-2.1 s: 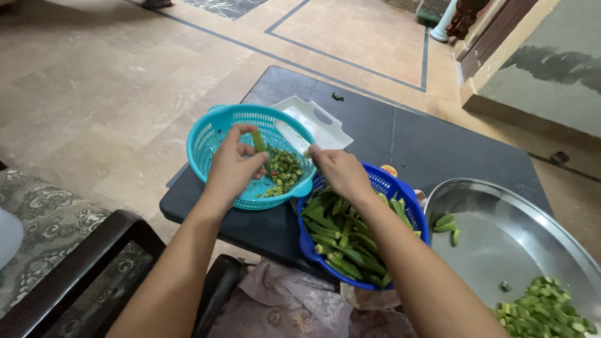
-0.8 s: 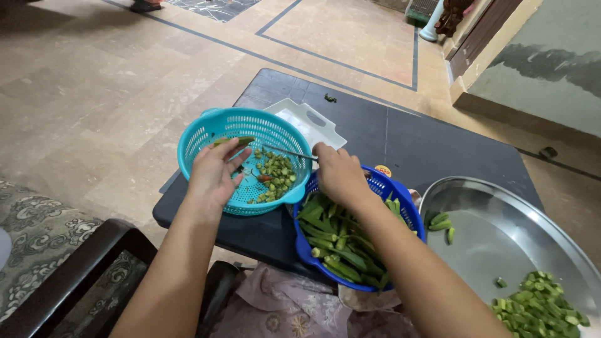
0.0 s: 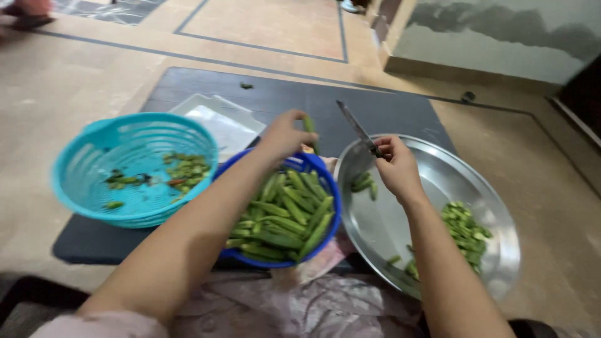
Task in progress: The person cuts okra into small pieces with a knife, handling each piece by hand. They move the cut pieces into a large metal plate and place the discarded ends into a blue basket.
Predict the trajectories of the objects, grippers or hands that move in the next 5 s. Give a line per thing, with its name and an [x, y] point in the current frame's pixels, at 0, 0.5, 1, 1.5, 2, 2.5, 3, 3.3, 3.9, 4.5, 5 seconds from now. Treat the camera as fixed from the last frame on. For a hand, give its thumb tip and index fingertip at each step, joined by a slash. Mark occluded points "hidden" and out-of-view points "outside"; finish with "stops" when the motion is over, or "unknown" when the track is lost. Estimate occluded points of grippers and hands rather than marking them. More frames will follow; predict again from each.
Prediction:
kitchen knife: [364, 137] [390, 163] [325, 165] [298, 147] [217, 138] [219, 148] [195, 150] [188, 150] [208, 155] [315, 144] [398, 167]
okra pod: hidden hidden hidden [262, 162] [198, 163] [149, 154] [178, 167] [179, 167] [154, 166] [214, 141] hidden
left hand: [314, 137]/[306, 119] [354, 162]/[354, 153] [286, 198]/[286, 190] [241, 165]/[240, 159] [183, 170]/[185, 166] [158, 164]/[159, 153] [180, 177]/[169, 152] [182, 174]/[169, 156] [162, 172]/[140, 160] [222, 152]/[213, 134] [372, 156]/[371, 153]
right hand: [378, 158]/[376, 146] [396, 188]/[397, 171] [336, 179]/[331, 162] [297, 157]/[295, 158] [216, 145]/[227, 169] [205, 168]/[242, 166] [186, 162]/[212, 179] [178, 159]/[204, 182] [217, 156]/[226, 159] [325, 154]/[321, 139] [402, 172]/[406, 160]

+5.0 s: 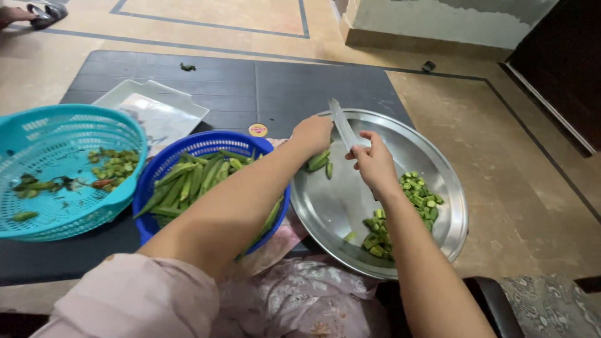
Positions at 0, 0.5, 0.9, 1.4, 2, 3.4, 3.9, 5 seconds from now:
kitchen knife: [351, 143] [318, 161] [290, 169] [218, 148] [133, 151] [111, 149] [167, 151] [360, 153]
okra pod: hidden hidden [269, 180] [209, 161] [97, 169] [110, 157] [67, 155] [316, 170]
left hand: [328, 134]/[327, 130] [283, 174]/[276, 165] [262, 196]/[254, 188] [206, 176]/[201, 164] [101, 179]/[89, 176] [97, 150]/[112, 148] [56, 148]/[50, 141] [321, 156]/[320, 151]
right hand: [355, 147]/[359, 135] [325, 163]/[320, 155] [295, 168]/[290, 171] [215, 153]/[230, 177] [131, 155]/[161, 156] [101, 163]/[145, 160] [194, 155]/[175, 147] [366, 172]/[365, 157]

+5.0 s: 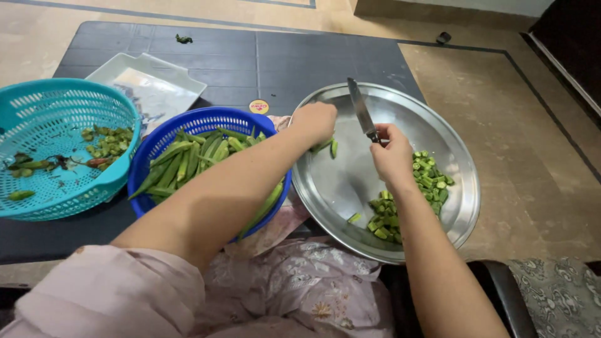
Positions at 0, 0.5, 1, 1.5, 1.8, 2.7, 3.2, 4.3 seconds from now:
kitchen knife: [367, 126] [331, 121] [249, 127] [192, 129] [153, 121] [175, 121] [113, 117] [196, 117]
okra pod: hidden hidden hidden [188, 146] [150, 142] [64, 122] [107, 129] [65, 126]
left hand: [326, 129]/[325, 124] [278, 122]/[280, 108] [207, 176]/[221, 166] [179, 164]/[184, 146] [147, 160]/[148, 141] [57, 118]/[37, 109] [91, 119]/[106, 120] [45, 119]/[22, 109]
right hand: [373, 145]/[372, 130] [338, 142]/[334, 124] [255, 135]/[254, 134] [182, 152]/[217, 149] [142, 143]/[174, 151] [203, 123]/[185, 117] [100, 142]/[144, 125] [223, 119]/[206, 115]

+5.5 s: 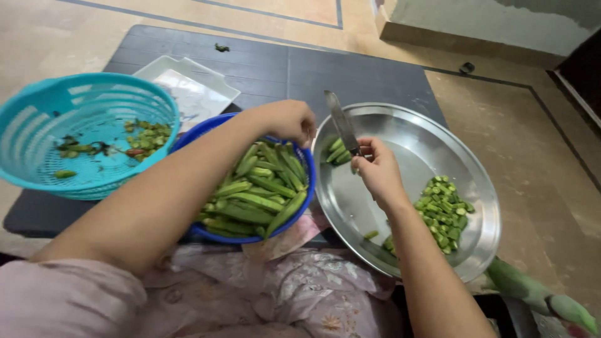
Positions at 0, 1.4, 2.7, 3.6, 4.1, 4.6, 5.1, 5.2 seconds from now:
kitchen knife: [349, 141] [194, 92] hidden [247, 115] [372, 131] [399, 152] [335, 142] [325, 141]
okra pod: hidden [168, 114] [143, 117] [140, 115] [323, 105] hidden hidden hidden
left hand: [301, 147]/[311, 136] [157, 124]/[163, 115] [154, 127]/[113, 70] [153, 123]/[132, 88] [321, 113]/[324, 94] [359, 133]/[363, 129] [283, 153]/[292, 148] [271, 154]/[285, 149]
right hand: [355, 160]/[353, 145] [193, 99]/[208, 123] [151, 114]/[179, 138] [272, 126]/[250, 115] [383, 149]/[377, 132] [405, 168]/[406, 149] [345, 159]/[339, 142] [335, 157]/[329, 142]

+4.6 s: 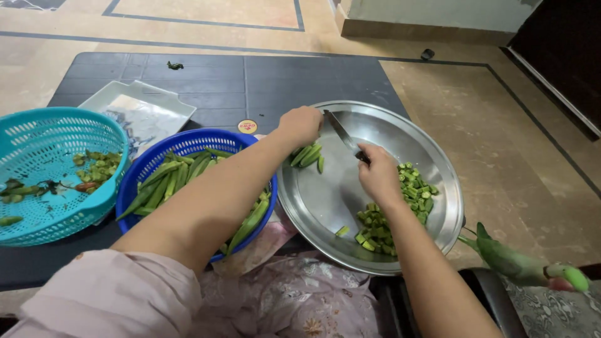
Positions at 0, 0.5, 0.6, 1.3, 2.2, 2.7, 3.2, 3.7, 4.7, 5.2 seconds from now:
kitchen knife: [353, 146] [285, 147] [275, 147] [216, 133] [104, 133] [88, 132] [76, 133] [123, 130] [329, 125] [300, 139]
okra pod: hidden hidden [228, 160] [186, 153] [51, 145] [56, 151] [89, 147] [49, 146] [300, 121] hidden
left hand: [314, 133]/[317, 129] [234, 165]/[243, 159] [222, 169]/[237, 162] [167, 168]/[173, 149] [64, 165]/[46, 157] [37, 149]/[32, 136] [67, 148]/[73, 142] [28, 149]/[21, 144] [289, 131]/[290, 125] [262, 150]/[265, 142]
right hand: [361, 162]/[359, 143] [297, 163]/[291, 146] [287, 162]/[280, 147] [211, 147]/[227, 159] [103, 127]/[148, 154] [73, 168]/[117, 147] [61, 157]/[111, 158] [144, 146]/[138, 128] [340, 146]/[337, 126] [310, 157]/[306, 138]

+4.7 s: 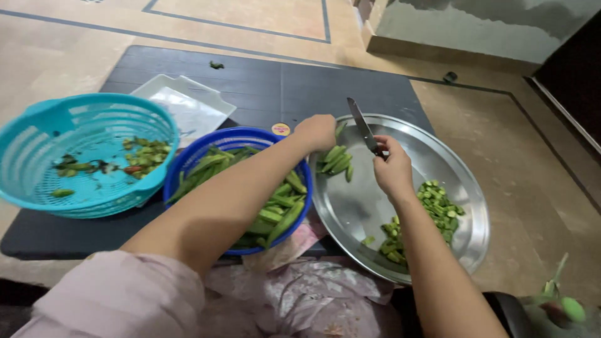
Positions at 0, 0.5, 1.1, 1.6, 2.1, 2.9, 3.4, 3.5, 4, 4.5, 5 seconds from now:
kitchen knife: [368, 137] [341, 147] [308, 142] [279, 119] [196, 117] [212, 115] [165, 122] [164, 121] [189, 132] [263, 129] [363, 138]
okra pod: hidden hidden [281, 151] [262, 131] [169, 131] [154, 135] [168, 135] [170, 134] [130, 129] [136, 131] [316, 143]
left hand: [327, 138]/[328, 134] [305, 154]/[307, 147] [279, 163]/[273, 155] [257, 144]/[256, 131] [169, 140]/[166, 131] [136, 129]/[142, 124] [154, 136]/[164, 130] [156, 134]/[165, 128] [114, 131]/[120, 122] [125, 125]/[129, 119] [312, 135]/[309, 121]
right hand: [377, 158]/[376, 139] [349, 164]/[346, 147] [316, 154]/[313, 146] [274, 124]/[285, 148] [203, 125]/[226, 140] [213, 138]/[231, 124] [154, 142]/[186, 132] [156, 139]/[186, 133] [218, 142]/[198, 128] [286, 132]/[272, 130] [371, 156]/[371, 141]

